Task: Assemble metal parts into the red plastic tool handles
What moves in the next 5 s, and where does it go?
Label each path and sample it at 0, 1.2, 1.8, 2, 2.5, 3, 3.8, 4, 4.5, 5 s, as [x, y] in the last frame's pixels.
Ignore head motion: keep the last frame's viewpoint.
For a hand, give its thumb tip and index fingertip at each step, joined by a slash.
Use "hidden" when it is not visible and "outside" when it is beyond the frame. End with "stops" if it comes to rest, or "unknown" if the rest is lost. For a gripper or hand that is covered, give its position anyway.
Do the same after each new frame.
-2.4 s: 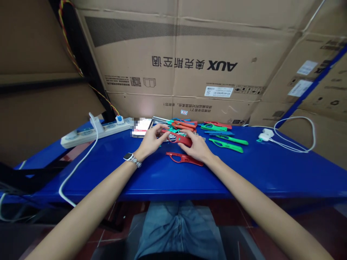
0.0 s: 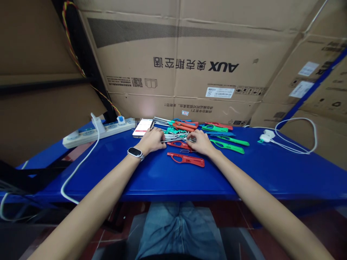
metal tube with wired mechanism: hidden [175, 126] [174, 132] [173, 135] [170, 142] [168, 144] [171, 144] stops
left hand: [164, 144]/[163, 142] [171, 127]/[170, 126] [163, 133]/[164, 132] [160, 137]/[162, 137] [163, 145]/[164, 145] [167, 145]/[169, 145] [167, 144]/[171, 144] [168, 145]/[171, 143] [168, 147]/[172, 147] [169, 148]/[176, 143]
right hand: [188, 141]/[187, 140] [182, 139]/[187, 130] [187, 136]/[185, 133] [188, 134]/[186, 135] [184, 139]/[185, 142] [175, 147]/[176, 145] [176, 146]/[178, 147] [177, 147]/[178, 147] [177, 148]/[175, 149] [176, 149]/[174, 148]

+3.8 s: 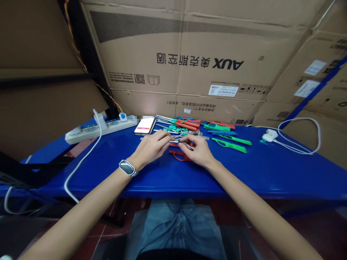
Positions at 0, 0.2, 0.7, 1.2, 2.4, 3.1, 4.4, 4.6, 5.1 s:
metal tube with wired mechanism: [173, 142] [174, 142] [173, 143] [174, 143] [175, 144] [169, 143] [169, 144] [169, 145] [169, 148]
left hand: [170, 142]/[173, 141] [170, 143]/[173, 141] [171, 144]/[174, 145] [171, 146]/[179, 141] [171, 147]/[178, 143] [172, 144]/[174, 143] [167, 147]/[165, 146] [168, 147]/[166, 147] [171, 150]/[170, 151]
right hand: [179, 144]/[180, 145] [179, 144]/[180, 145] [179, 145]/[177, 147] [179, 146]/[176, 146] [180, 147]/[180, 148] [191, 147]/[187, 137] [185, 147]/[182, 143] [187, 147]/[183, 145] [187, 149]/[184, 150]

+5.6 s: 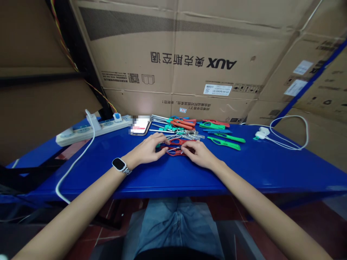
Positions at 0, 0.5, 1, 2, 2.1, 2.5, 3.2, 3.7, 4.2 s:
left hand: [167, 148]/[169, 147] [179, 150]/[180, 149] [177, 150]/[179, 150] [176, 153]/[178, 155] [175, 154]/[178, 154] [174, 151]/[176, 153] [171, 151]/[173, 153] [171, 153]/[173, 155] [172, 152]/[176, 156]

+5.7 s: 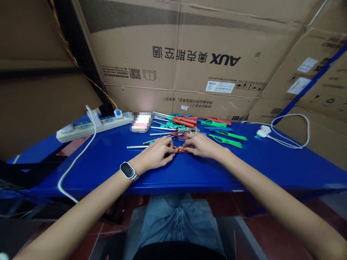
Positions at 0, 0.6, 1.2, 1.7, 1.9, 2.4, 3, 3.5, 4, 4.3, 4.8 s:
left hand: [175, 155]/[177, 156] [166, 147]/[171, 145] [169, 149]/[170, 150] [169, 149]/[170, 151] [169, 149]/[171, 151] [168, 149]/[169, 151] [161, 150]/[166, 151] [157, 154]/[163, 151] [160, 151]/[166, 150] [162, 151]/[167, 149] [162, 152]/[167, 154]
right hand: [185, 149]/[184, 150] [184, 149]/[183, 150] [184, 149]/[183, 151] [175, 149]/[174, 150] [176, 148]/[175, 151] [180, 148]/[177, 150] stops

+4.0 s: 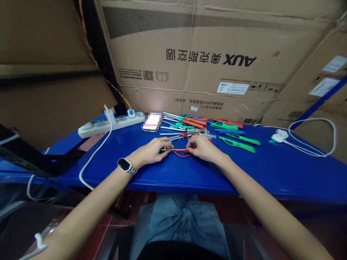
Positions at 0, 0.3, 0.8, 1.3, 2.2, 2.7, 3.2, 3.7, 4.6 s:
left hand: [169, 150]/[175, 150] [172, 150]/[176, 149] [171, 151]/[176, 153] [174, 151]/[174, 154] [174, 148]/[173, 152] [170, 145]/[174, 143] [179, 131]/[181, 133] [174, 130]/[178, 132] [167, 129]/[171, 130]
right hand: [189, 149]/[187, 152] [189, 149]/[187, 152] [189, 149]/[187, 152] [189, 149]/[188, 152] [191, 149]/[188, 150] [189, 144]/[187, 147] [195, 133]/[192, 134] [188, 125]/[186, 127] [185, 125]/[182, 124]

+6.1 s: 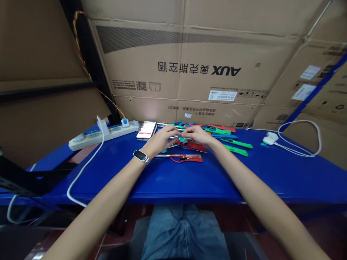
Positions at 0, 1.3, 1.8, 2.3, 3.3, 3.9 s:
small green plastic trigger: [181, 132] [179, 158] [181, 159] stops
left hand: [178, 138]/[182, 137] [176, 155]/[178, 157] [178, 156]/[179, 157] [178, 163]/[177, 163] [179, 162]/[178, 162] [183, 164]/[181, 156]
right hand: [181, 136]/[181, 138] [184, 155]/[182, 156] [181, 155]/[182, 155] [182, 159]/[183, 159] [182, 158]/[182, 160] [189, 147]/[184, 143]

